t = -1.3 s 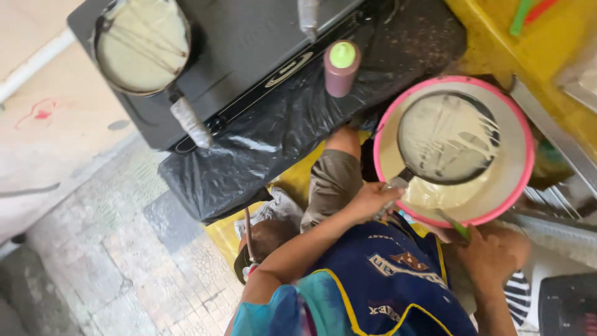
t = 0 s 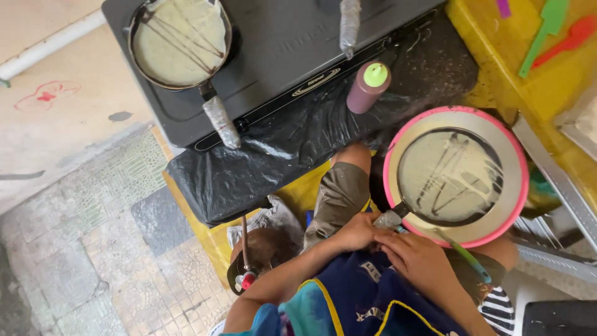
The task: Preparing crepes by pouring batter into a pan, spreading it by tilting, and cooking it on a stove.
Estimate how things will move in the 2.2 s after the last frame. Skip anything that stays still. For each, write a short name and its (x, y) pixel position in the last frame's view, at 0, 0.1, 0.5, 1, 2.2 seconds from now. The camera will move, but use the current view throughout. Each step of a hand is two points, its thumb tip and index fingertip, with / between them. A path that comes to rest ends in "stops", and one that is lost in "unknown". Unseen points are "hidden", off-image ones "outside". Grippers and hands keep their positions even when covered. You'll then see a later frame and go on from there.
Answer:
crepe pan with wrapped handle: (350, 21) (350, 21) (350, 21) (350, 21) outside
left hand: (392, 232)/(385, 234) (392, 231)/(387, 232) (399, 234)/(391, 232) (400, 229)/(394, 227) (409, 228)/(400, 228)
right hand: (384, 251)/(375, 237) (383, 251)/(375, 236) (379, 166)/(360, 156) (334, 43)/(331, 49) (355, 14)/(378, 8)

